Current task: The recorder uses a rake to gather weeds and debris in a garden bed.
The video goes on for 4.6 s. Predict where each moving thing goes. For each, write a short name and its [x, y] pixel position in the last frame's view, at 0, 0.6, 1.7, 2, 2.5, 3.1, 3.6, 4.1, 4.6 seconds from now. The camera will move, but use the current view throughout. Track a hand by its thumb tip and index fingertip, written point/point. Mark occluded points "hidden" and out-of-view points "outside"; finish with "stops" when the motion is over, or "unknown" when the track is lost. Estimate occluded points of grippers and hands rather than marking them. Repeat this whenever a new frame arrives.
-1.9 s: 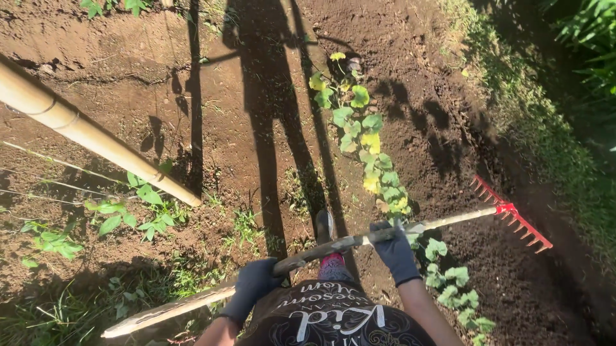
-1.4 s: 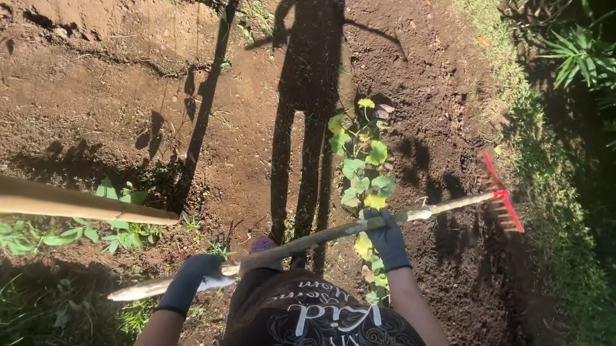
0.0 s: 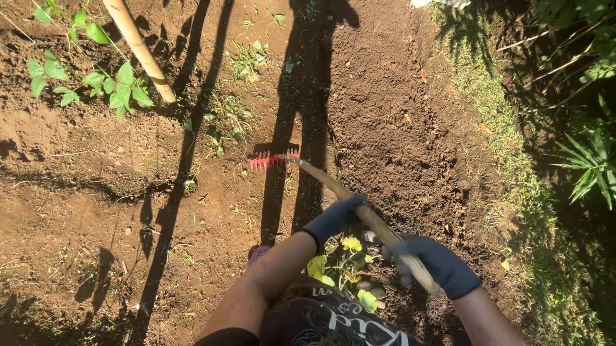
red-headed rake with wooden handle: [337, 188] [315, 120] [288, 101] [299, 142] [265, 104] [274, 109] [300, 152] [252, 118] [274, 127]
left hand: [366, 196]/[367, 207] [347, 138]/[350, 146] [307, 134]/[308, 129] [322, 172]/[322, 175] [289, 137]/[289, 137] [304, 143]/[305, 137] [336, 183]/[338, 181] [285, 143]/[287, 143] [307, 150]/[310, 150]
right hand: [390, 247]/[380, 247] [385, 202]/[379, 198] [333, 151]/[325, 158] [355, 238]/[357, 237] [319, 174]/[324, 176] [335, 159]/[336, 166] [401, 240]/[406, 239] [336, 167]/[341, 175] [367, 180]/[369, 183]

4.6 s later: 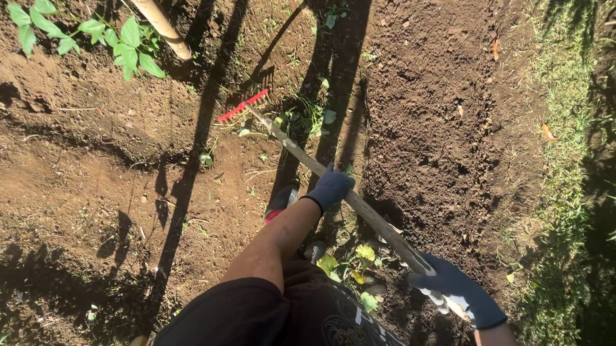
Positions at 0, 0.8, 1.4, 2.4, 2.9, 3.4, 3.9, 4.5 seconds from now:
red-headed rake with wooden handle: [310, 163] [351, 193] [291, 122] [352, 276] [348, 188] [320, 69] [323, 6] outside
left hand: [344, 190]/[347, 190] [375, 223]/[375, 221] [316, 158]/[320, 153] [365, 310]/[368, 311] [364, 227]/[371, 231] [337, 126]/[342, 127] [347, 61]/[348, 63] outside
right hand: [413, 283]/[412, 267] [431, 343]/[426, 327] [349, 227]/[347, 219] outside outside/[397, 330] [353, 224]/[359, 217] [376, 141]/[380, 138] outside/[346, 7]

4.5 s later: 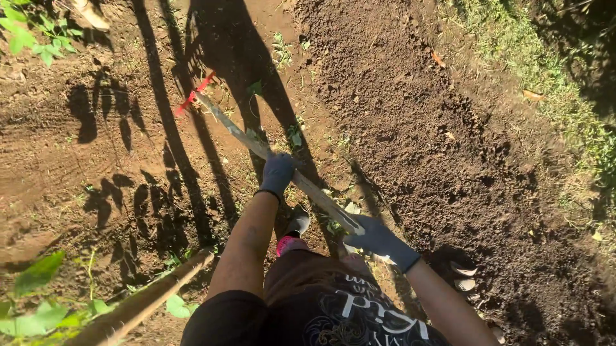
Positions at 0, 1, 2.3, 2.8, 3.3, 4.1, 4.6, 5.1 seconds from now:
red-headed rake with wooden handle: [262, 151] [345, 223] [317, 139] [345, 188] [381, 295] [400, 242] [401, 248] [408, 330]
left hand: [290, 172]/[291, 169] [375, 263]/[382, 243] [329, 175]/[337, 163] [354, 235]/[369, 219] [400, 335]/[393, 325] [395, 276]/[392, 268] [392, 285]/[390, 278] outside
right hand: [345, 243]/[348, 222] [422, 320]/[423, 320] [358, 233]/[361, 224] [401, 282]/[399, 283] outside outside outside outside

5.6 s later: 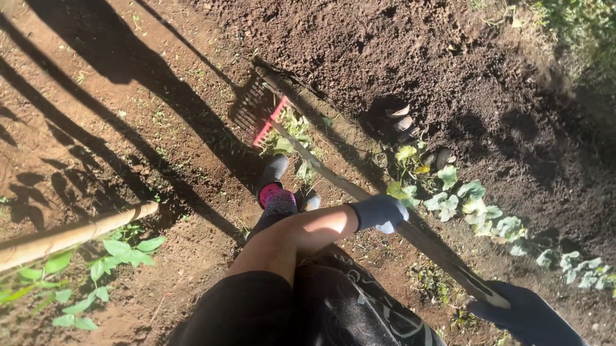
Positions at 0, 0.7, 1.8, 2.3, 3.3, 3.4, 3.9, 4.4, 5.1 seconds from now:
red-headed rake with wooden handle: [346, 186] [268, 155] [301, 152] [191, 96] outside outside outside outside outside
left hand: [391, 226]/[391, 224] [298, 180]/[307, 159] [348, 191]/[364, 182] [252, 119]/[253, 122] [170, 1]/[172, 1] outside outside outside outside
right hand: [472, 301]/[480, 299] [349, 223]/[352, 218] [424, 254]/[427, 248] [300, 175]/[309, 165] [272, 74]/[276, 65] [265, 64]/[269, 55] outside outside outside

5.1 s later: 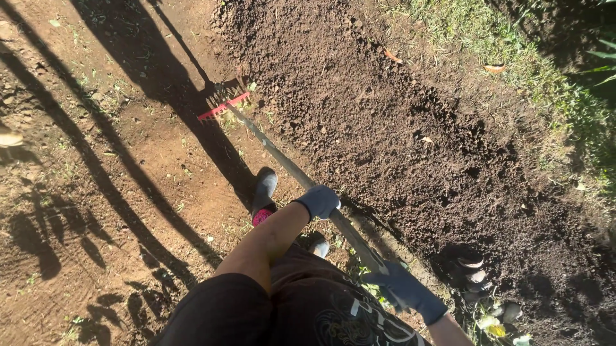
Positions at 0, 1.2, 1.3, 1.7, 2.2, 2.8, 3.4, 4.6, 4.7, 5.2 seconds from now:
red-headed rake with wooden handle: [293, 169] [271, 162] [277, 166] [314, 208] [364, 285] [366, 296] [382, 308] outside outside outside
left hand: [321, 213]/[327, 210] [308, 182]/[302, 187] [308, 187]/[303, 191] [337, 232]/[339, 232] [391, 306]/[396, 307] [387, 317]/[379, 311] [387, 309]/[392, 302] outside outside outside
right hand: [366, 277]/[373, 280] [333, 257]/[338, 259] [340, 268]/[344, 267] [398, 321]/[396, 318] outside outside outside outside outside outside

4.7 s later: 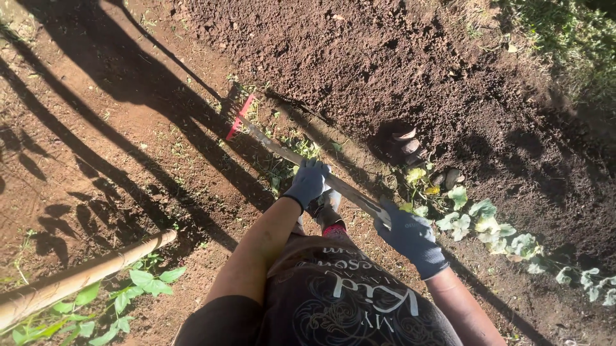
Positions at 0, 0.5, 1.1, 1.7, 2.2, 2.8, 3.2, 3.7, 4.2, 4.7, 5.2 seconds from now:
red-headed rake with wooden handle: [293, 158] [305, 179] [387, 229] [370, 211] [293, 182] [287, 194] [283, 193] [285, 193] [314, 206] [402, 265] [413, 275]
left hand: [322, 179]/[323, 169] [330, 201]/[332, 198] [425, 262]/[431, 249] [398, 228]/[407, 221] [309, 207]/[311, 188] [312, 224]/[319, 200] [311, 225]/[318, 203] [320, 220]/[322, 202] [341, 227]/[346, 213] [430, 287]/[441, 272] [431, 282]/[438, 277]
right hand: [374, 221]/[381, 201] [379, 253]/[386, 225] [506, 330]/[505, 303] [502, 305]/[503, 276] [362, 235]/[366, 214] [348, 251]/[354, 229] [345, 254]/[352, 233] [345, 254]/[351, 232] [380, 264]/[384, 240] outside/[492, 318] outside

